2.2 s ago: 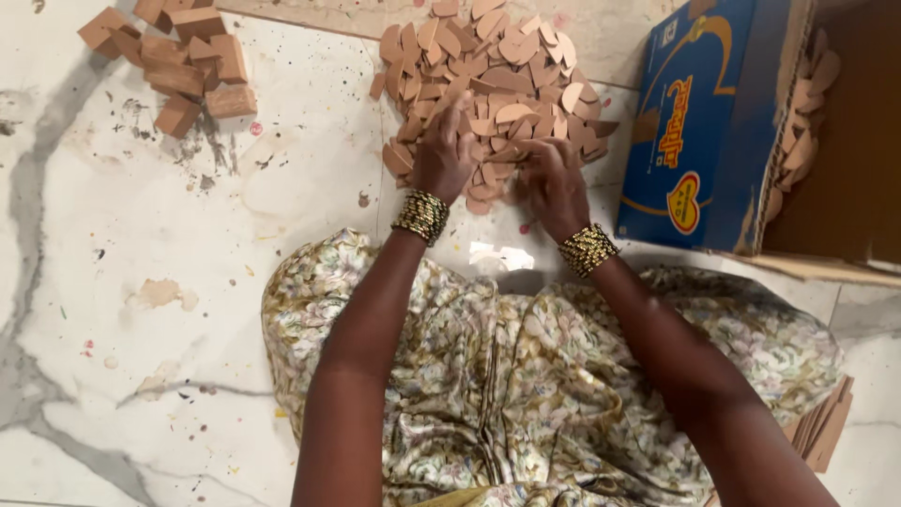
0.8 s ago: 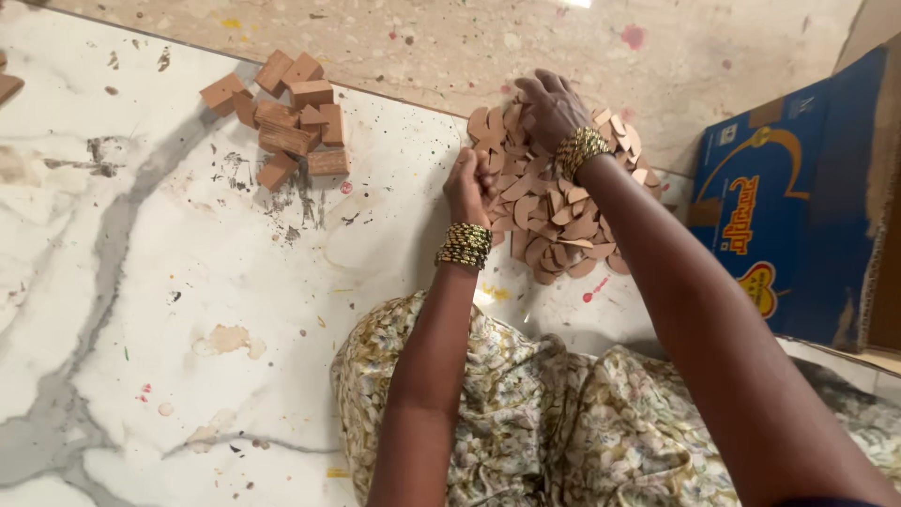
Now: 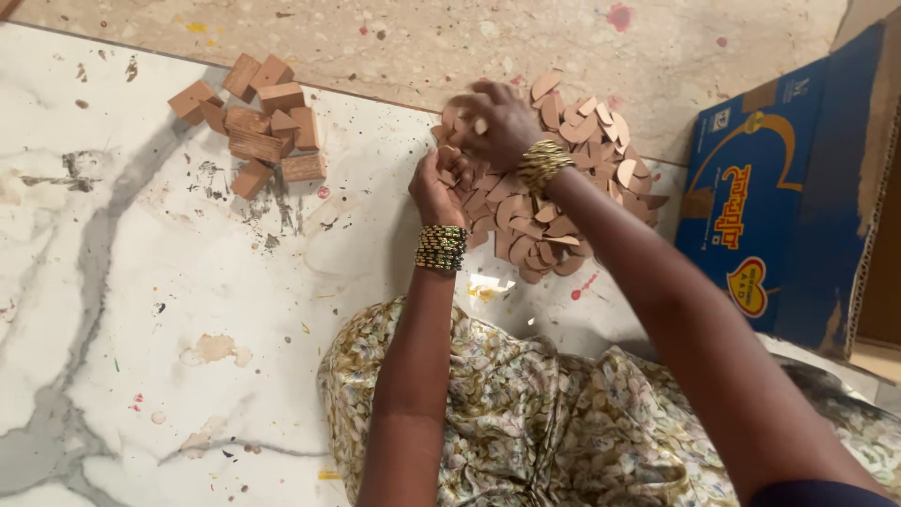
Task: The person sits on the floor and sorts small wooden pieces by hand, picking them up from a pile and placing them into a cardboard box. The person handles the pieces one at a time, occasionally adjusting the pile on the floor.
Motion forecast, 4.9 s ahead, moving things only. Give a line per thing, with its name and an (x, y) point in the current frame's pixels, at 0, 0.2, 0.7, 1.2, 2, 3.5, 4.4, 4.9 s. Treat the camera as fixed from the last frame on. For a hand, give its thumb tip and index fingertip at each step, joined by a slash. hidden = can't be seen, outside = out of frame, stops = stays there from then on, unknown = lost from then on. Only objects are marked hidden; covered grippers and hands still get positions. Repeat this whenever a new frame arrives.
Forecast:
pile of curved wooden pieces: (556, 183) (561, 186) (543, 203) (557, 202) stops
handful of small wooden pieces: (453, 172) (439, 171) (473, 183) (487, 189) (503, 192) (527, 210) hidden hidden
left hand: (430, 150)/(445, 149) (422, 156)/(430, 151) (467, 158)/(470, 151) (484, 163)/(488, 161) (497, 160)/(508, 171) (491, 166)/(531, 160) outside/(898, 99) (488, 181)/(471, 157)
right hand: (450, 132)/(452, 100) (444, 153)/(449, 128) (552, 119)/(558, 115) (530, 190)/(536, 174) (545, 190)/(537, 188) (593, 171)/(542, 182) outside (593, 210)/(592, 198)

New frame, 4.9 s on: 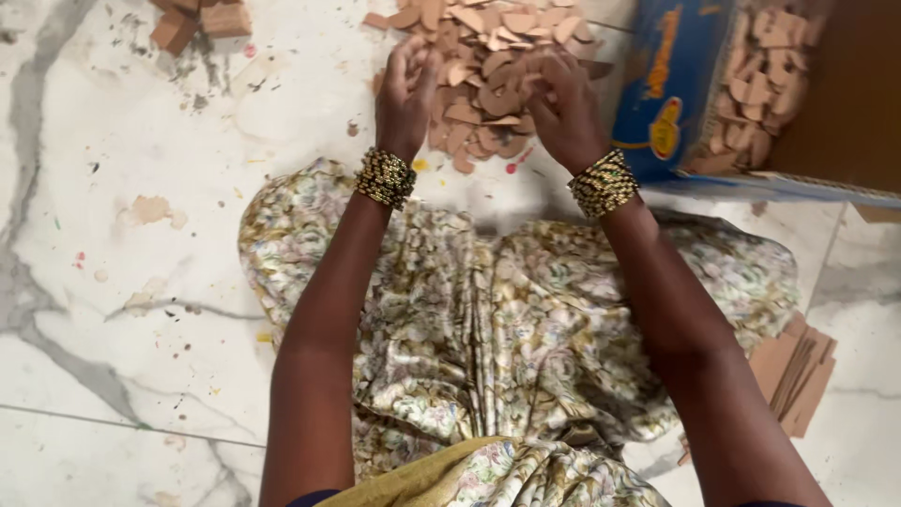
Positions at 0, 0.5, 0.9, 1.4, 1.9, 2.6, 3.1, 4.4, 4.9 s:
handful of small wooden pieces: hidden hidden (427, 111) (419, 125) (411, 138) (481, 138) (455, 138) (456, 136) (470, 126)
left hand: (433, 59)/(421, 40) (464, 97)/(463, 65) (429, 74)/(432, 70) (502, 48)/(492, 40) (415, 106)/(421, 107) (489, 143)/(485, 124) (459, 108)/(460, 114) (453, 107)/(453, 102) (483, 138)/(472, 125)
right hand: (536, 85)/(536, 71) (504, 135)/(503, 101) (504, 126)/(517, 119) (537, 106)/(540, 86) (528, 106)/(528, 101) (534, 138)/(539, 134) (500, 173)/(486, 152) (509, 135)/(507, 104) (499, 142)/(501, 127)

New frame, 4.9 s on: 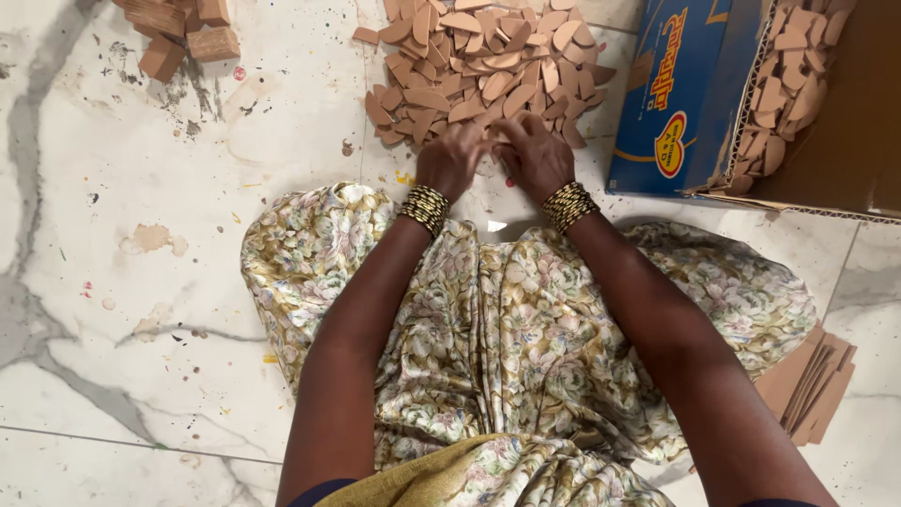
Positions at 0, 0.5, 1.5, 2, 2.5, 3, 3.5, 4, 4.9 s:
handful of curved wooden pieces: hidden hidden hidden hidden hidden hidden (494, 155) (519, 153) hidden
left hand: (484, 141)/(472, 128) (485, 120)/(473, 132) (406, 75)/(472, 61) (417, 69)/(507, 66) (422, 57)/(437, 68) (476, 146)/(454, 113) (459, 112)/(461, 115) (461, 103)/(454, 85) (449, 128)/(429, 105)
right hand: (501, 147)/(501, 131) (520, 124)/(522, 125) (463, 128)/(463, 112) (658, 27)/(660, 23) (698, 75)/(709, 54) (496, 152)/(497, 127) (489, 143)/(491, 140) (533, 117)/(514, 121) (479, 177)/(470, 152)

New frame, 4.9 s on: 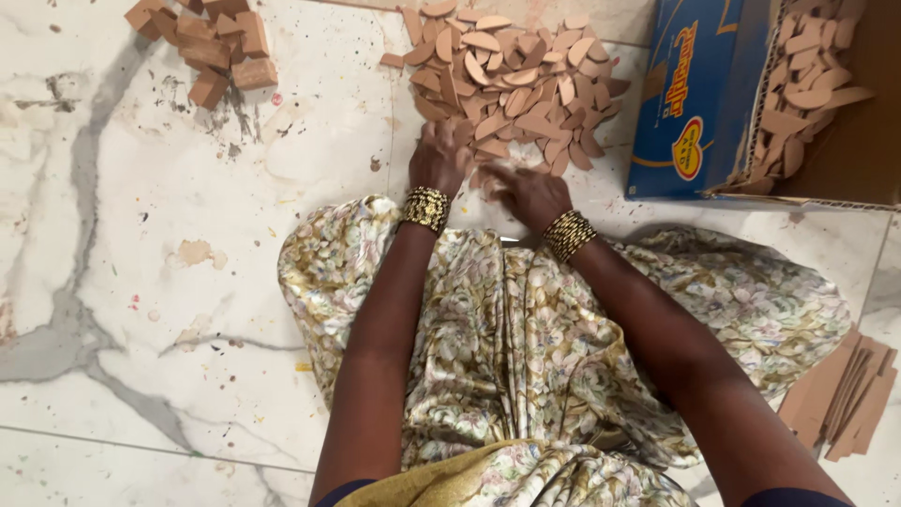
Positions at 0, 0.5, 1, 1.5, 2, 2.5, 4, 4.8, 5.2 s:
handful of curved wooden pieces: hidden hidden hidden (542, 161) (527, 176) (537, 153) hidden hidden hidden
left hand: (468, 145)/(449, 124) (498, 156)/(477, 139) (494, 155)/(477, 143) (463, 123)/(458, 122) (494, 142)/(491, 136) (488, 121)/(479, 118) (468, 155)/(430, 101) (482, 140)/(479, 109) (498, 153)/(506, 124)
right hand: (499, 190)/(489, 166) (510, 171)/(515, 157) (500, 191)/(510, 173) (538, 140)/(539, 141) (531, 163)/(519, 147) (535, 148)/(530, 152) (879, 62)/outside (541, 148)/(541, 128) (523, 178)/(513, 151)

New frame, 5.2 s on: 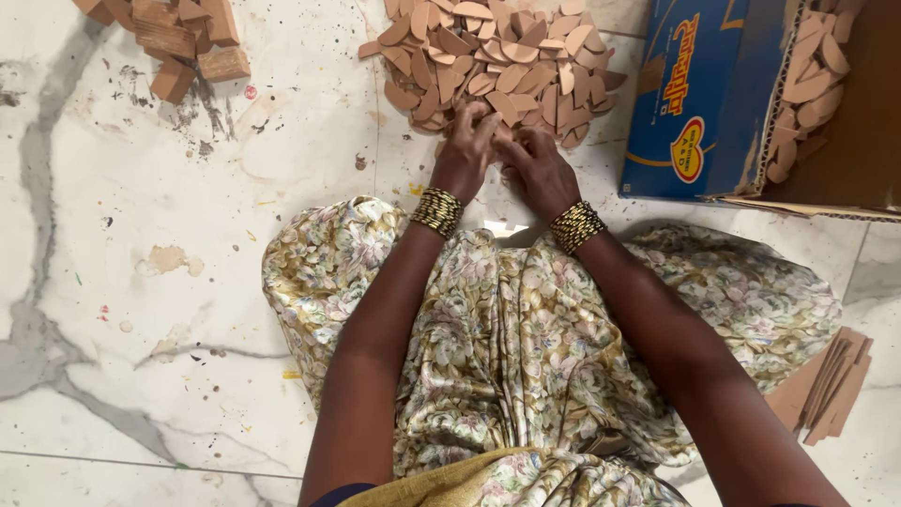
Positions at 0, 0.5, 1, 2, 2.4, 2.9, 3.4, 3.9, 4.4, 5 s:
handful of curved wooden pieces: hidden hidden hidden (536, 148) (555, 140) (538, 143) (531, 146) (529, 148) (537, 149) (539, 169)
left hand: (485, 144)/(494, 115) (462, 110)/(438, 84) (497, 143)/(487, 126) (476, 166)/(450, 120) (469, 134)/(471, 129) (454, 100)/(468, 114) (504, 164)/(481, 151) (450, 110)/(460, 116) (460, 128)/(465, 119) (493, 142)/(480, 140)
right hand: (512, 171)/(502, 143) (556, 129)/(583, 88) (537, 150)/(536, 134) (532, 155)/(530, 134) (541, 137)/(543, 125) (540, 140)/(548, 136) (531, 149)/(540, 129) (528, 154)/(538, 151) (539, 146)/(541, 135) (535, 138)/(527, 149)

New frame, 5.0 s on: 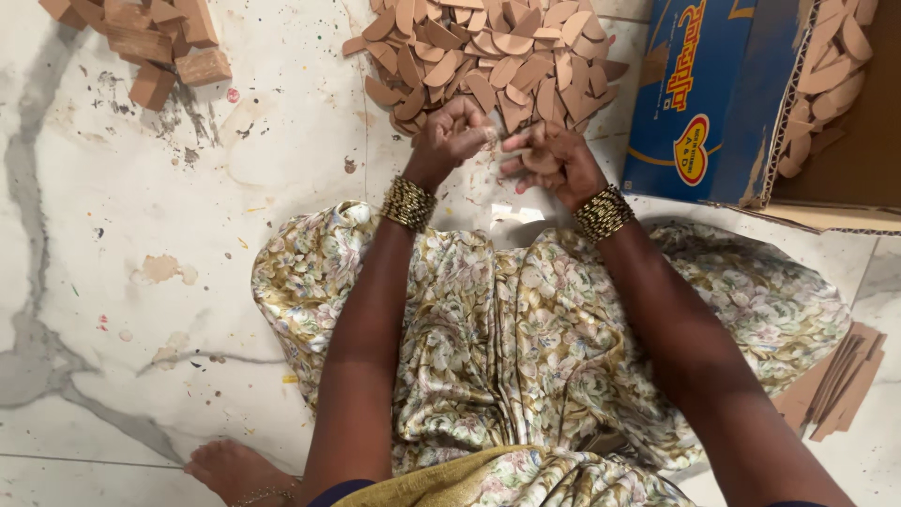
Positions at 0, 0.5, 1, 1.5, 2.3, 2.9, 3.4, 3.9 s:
handful of curved wooden pieces: (538, 162) (515, 157) hidden hidden hidden hidden hidden hidden
handful of flat wooden pieces: hidden hidden hidden hidden (548, 122) (535, 127) (538, 164) (537, 165)
left hand: (490, 134)/(477, 133) (426, 82)/(445, 86) (440, 128)/(414, 105) (432, 110)/(427, 102) (417, 99)/(413, 107) (451, 149)/(431, 149) (540, 161)/(529, 150) (447, 113)/(438, 95)
right hand: (533, 131)/(525, 142) (522, 130)/(506, 134) outside (539, 131)/(523, 112) (551, 117)/(554, 111) (538, 124)/(528, 116) (552, 120)/(519, 153) (535, 137)/(527, 149)

